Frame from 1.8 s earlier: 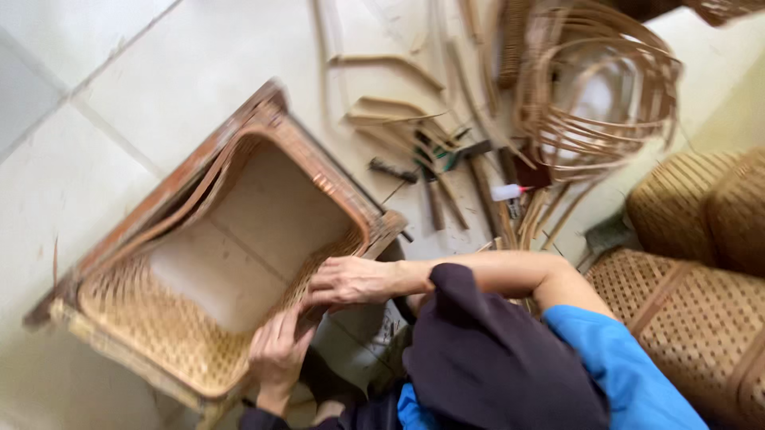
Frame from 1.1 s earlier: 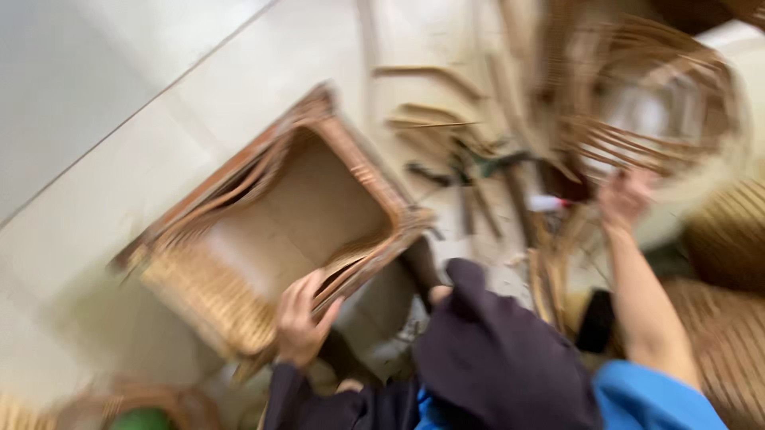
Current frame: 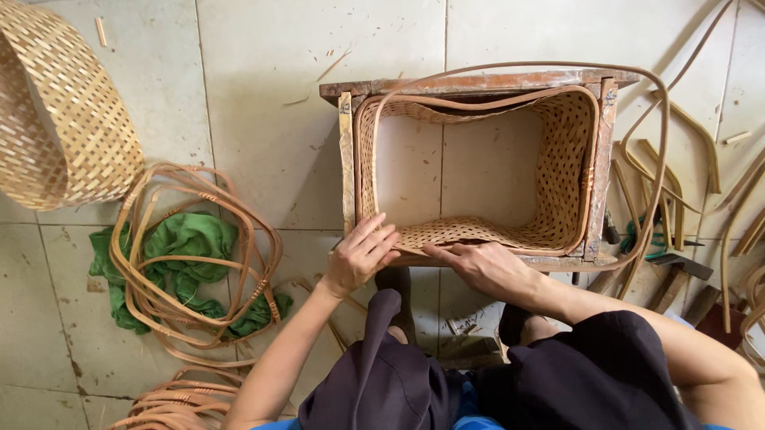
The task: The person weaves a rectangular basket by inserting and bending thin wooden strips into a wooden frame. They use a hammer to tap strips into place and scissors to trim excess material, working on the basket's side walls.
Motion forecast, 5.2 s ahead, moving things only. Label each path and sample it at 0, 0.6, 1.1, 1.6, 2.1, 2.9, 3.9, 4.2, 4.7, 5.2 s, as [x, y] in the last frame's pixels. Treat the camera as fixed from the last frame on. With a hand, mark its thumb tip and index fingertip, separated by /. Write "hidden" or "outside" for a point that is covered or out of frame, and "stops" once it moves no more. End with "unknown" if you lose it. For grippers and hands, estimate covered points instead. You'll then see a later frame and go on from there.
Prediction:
rectangular wooden frame: [476, 170] [476, 170] [476, 170] [476, 170] [476, 170] [476, 170] [476, 170] [476, 170] [465, 167] [460, 192]
rectangular woven basket: [476, 171] [476, 171] [476, 171] [476, 171] [476, 171] [476, 171] [476, 171] [476, 171] [466, 170] [461, 194]
long looped bamboo rim strip: [520, 165] [491, 148] [484, 154] [481, 148] [480, 149] [474, 149] [470, 152] [467, 153] [464, 157] [464, 174]
left hand: [398, 252]/[396, 235] [399, 271]/[386, 243] [399, 268]/[383, 247] [399, 265]/[381, 248] [399, 268]/[379, 249] [394, 268]/[378, 247] [393, 265]/[376, 246] [396, 267]/[376, 247] [396, 265]/[375, 248] [401, 261]/[383, 240]
right hand: [463, 261]/[428, 237] [436, 254]/[418, 245] [458, 250]/[437, 233] [492, 247]/[469, 233] [479, 248]/[461, 234] [574, 144]/[569, 123] [580, 127]/[609, 97] [565, 276]/[551, 225] [556, 264]/[547, 243] [548, 258]/[543, 232]

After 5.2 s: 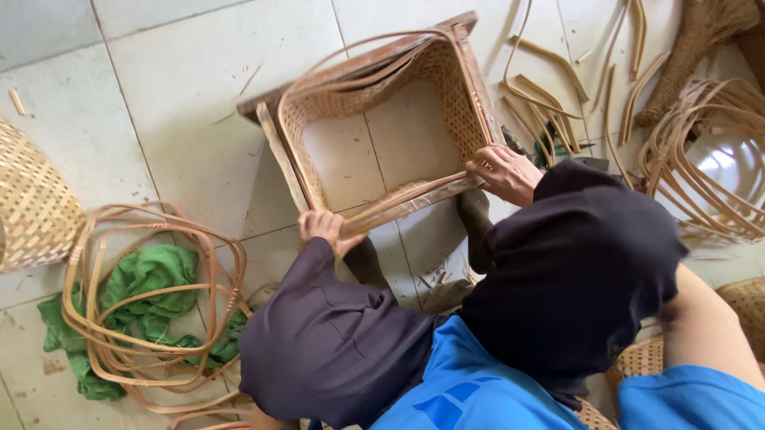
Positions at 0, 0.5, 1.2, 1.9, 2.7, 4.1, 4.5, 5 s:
long looped bamboo rim strip: [382, 122] [385, 123] [374, 123] [372, 129] [372, 131] [379, 139] [385, 141] [387, 144]
left hand: [362, 237]/[340, 221] [368, 242]/[350, 227] [361, 248]/[351, 233] [358, 250]/[339, 233] [354, 251]/[353, 236] [354, 246]/[341, 237] [289, 170]/[273, 171] [290, 160]/[273, 165]
right hand: [482, 188]/[469, 166] [484, 184]/[472, 161] [437, 191]/[436, 185] [433, 191]/[427, 188] [436, 178]/[427, 185] [361, 88]/[353, 83] [375, 115]/[367, 109] [377, 122]/[372, 117]

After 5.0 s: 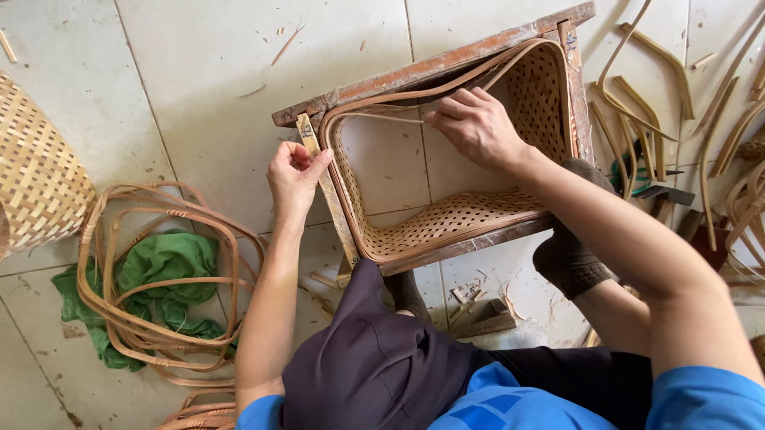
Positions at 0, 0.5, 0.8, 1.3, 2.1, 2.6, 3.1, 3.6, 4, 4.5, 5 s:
long looped bamboo rim strip: [445, 153] [431, 146] [434, 144] [427, 143] [423, 145] [426, 137] [435, 135] [433, 144] [432, 156] stops
left hand: [326, 153]/[307, 157] [437, 116]/[446, 83] [441, 108]/[447, 92] [440, 108]/[444, 91] [442, 119]/[442, 119] [436, 103]/[433, 109] [439, 98]/[431, 100] [439, 107]/[435, 68] [459, 111]/[419, 50] [453, 114]/[416, 59] [455, 108]/[417, 66]
right hand: [437, 124]/[432, 117] [494, 107]/[487, 85] [559, 131]/[579, 105] [575, 109]/[575, 95] [555, 93]/[556, 92] [555, 112]/[565, 109] [651, 176]/[655, 163] [543, 215]/[533, 195] [421, 252]/[424, 238] stops

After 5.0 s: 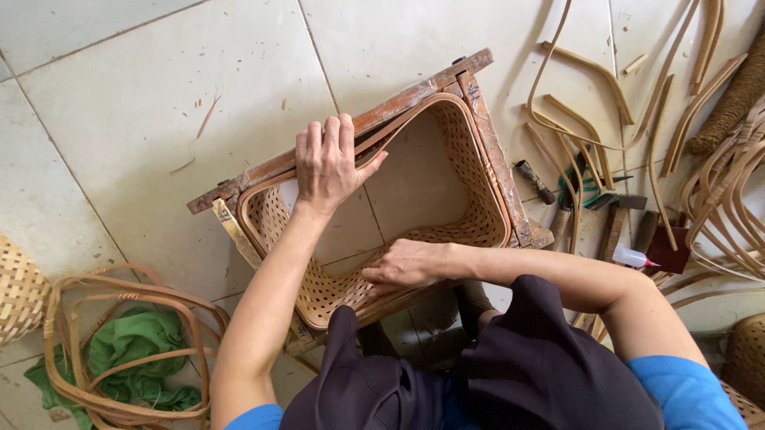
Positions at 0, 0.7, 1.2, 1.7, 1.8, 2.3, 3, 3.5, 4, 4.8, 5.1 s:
rectangular wooden frame: [373, 205] [374, 204] [373, 199] [366, 199] [368, 199] [382, 200] [393, 200] [384, 200] [334, 159] [297, 160] [296, 194]
rectangular woven basket: [374, 210] [374, 208] [374, 206] [369, 203] [370, 202] [385, 200] [399, 199] [389, 200] [334, 163] [288, 160] [286, 193]
long looped bamboo rim strip: [374, 208] [374, 206] [374, 202] [369, 200] [370, 199] [386, 195] [401, 195] [391, 196] [334, 158] [284, 154] [283, 188]
short bent bamboo strip: [586, 155] [586, 155] [586, 155] [586, 155] [586, 155] [586, 155] [586, 155] [586, 155] [586, 155] [586, 155] [557, 177]
left hand: [388, 152]/[342, 118] [391, 148]/[342, 118] [388, 143]/[343, 109] [412, 266]/[413, 256] [414, 266]/[414, 256] [435, 286]/[423, 252] [429, 271]/[428, 260] [424, 274]/[423, 258] [359, 268]/[359, 229] [371, 267]/[377, 235] [359, 319]/[361, 289]
right hand: [375, 297]/[378, 278] [369, 298]/[374, 283] [378, 290]/[369, 267] [498, 229]/[508, 217] [497, 237]/[502, 224] [290, 252]/[301, 239] [292, 257]/[303, 250] [287, 254]/[293, 241] [550, 178]/[547, 175] [579, 233]/[589, 223] [538, 237]/[549, 231]

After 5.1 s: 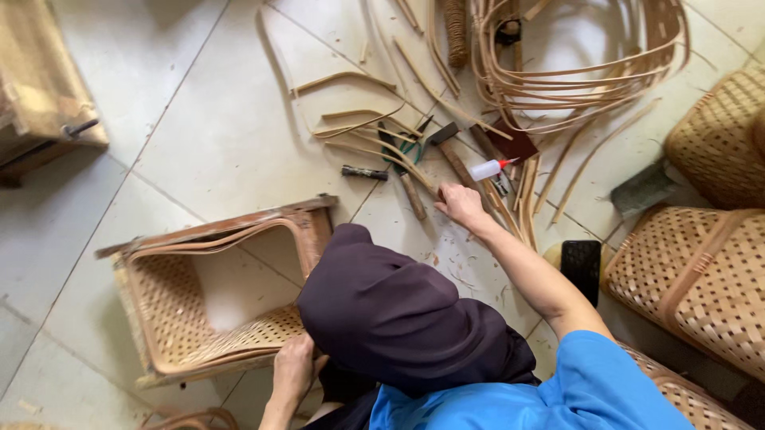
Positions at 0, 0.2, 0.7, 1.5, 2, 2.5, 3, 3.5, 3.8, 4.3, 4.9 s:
rectangular wooden frame: [225, 293] [246, 290] [258, 275] [220, 298] stops
rectangular woven basket: [221, 296] [242, 295] [258, 272] [226, 295] stops
long looped bamboo rim strip: [221, 294] [242, 292] [259, 267] [234, 288] stops
short bent bamboo strip: [397, 153] [393, 158] [412, 110] [239, 264] [225, 277] [235, 260] [235, 255] [236, 251] [236, 249] [229, 246] [223, 247]
left hand: [325, 356]/[313, 332] [316, 294]/[309, 278] [340, 258]/[334, 247] [290, 235]/[293, 229] [283, 242]/[284, 237] [289, 235]/[292, 233] [301, 231]/[308, 232] [303, 232]/[304, 233] [286, 222]/[283, 223] [262, 231]/[263, 225] [232, 231]/[236, 231]
right hand: [434, 201]/[441, 190] [444, 200]/[446, 188] [415, 63]/[410, 63] [86, 282]/[100, 263] [86, 287]/[99, 272] [128, 259]/[123, 244] [193, 257]/[183, 254] [208, 261]/[195, 258] [208, 268]/[193, 252] [273, 224]/[227, 208] [271, 229]/[220, 214]

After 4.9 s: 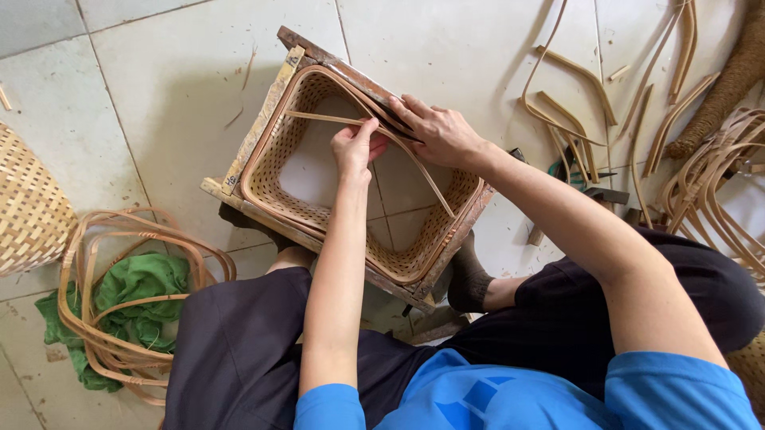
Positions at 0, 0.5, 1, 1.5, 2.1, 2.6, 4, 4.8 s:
rectangular wooden frame: [356, 174] [356, 174] [356, 174] [356, 174] [356, 174] [365, 176] [368, 205] [348, 179]
rectangular woven basket: [361, 176] [361, 176] [361, 176] [361, 176] [361, 176] [367, 175] [368, 199] [342, 179]
long looped bamboo rim strip: [361, 173] [361, 173] [361, 173] [367, 175] [373, 171] [372, 171] [367, 181] [330, 173]
left hand: [375, 117]/[373, 117] [380, 121]/[374, 120] [266, 145]/[286, 144] [256, 144]/[275, 151] [272, 139]/[301, 147] [267, 183]/[261, 182] [293, 221]/[309, 202] [355, 261]/[357, 253]
right hand: [413, 146]/[392, 95] [414, 148]/[391, 97] [337, 162]/[329, 142] [263, 122]/[280, 121] [290, 132]/[293, 134] [315, 219]/[327, 217] [405, 156]/[399, 136] [617, 175]/[622, 163]

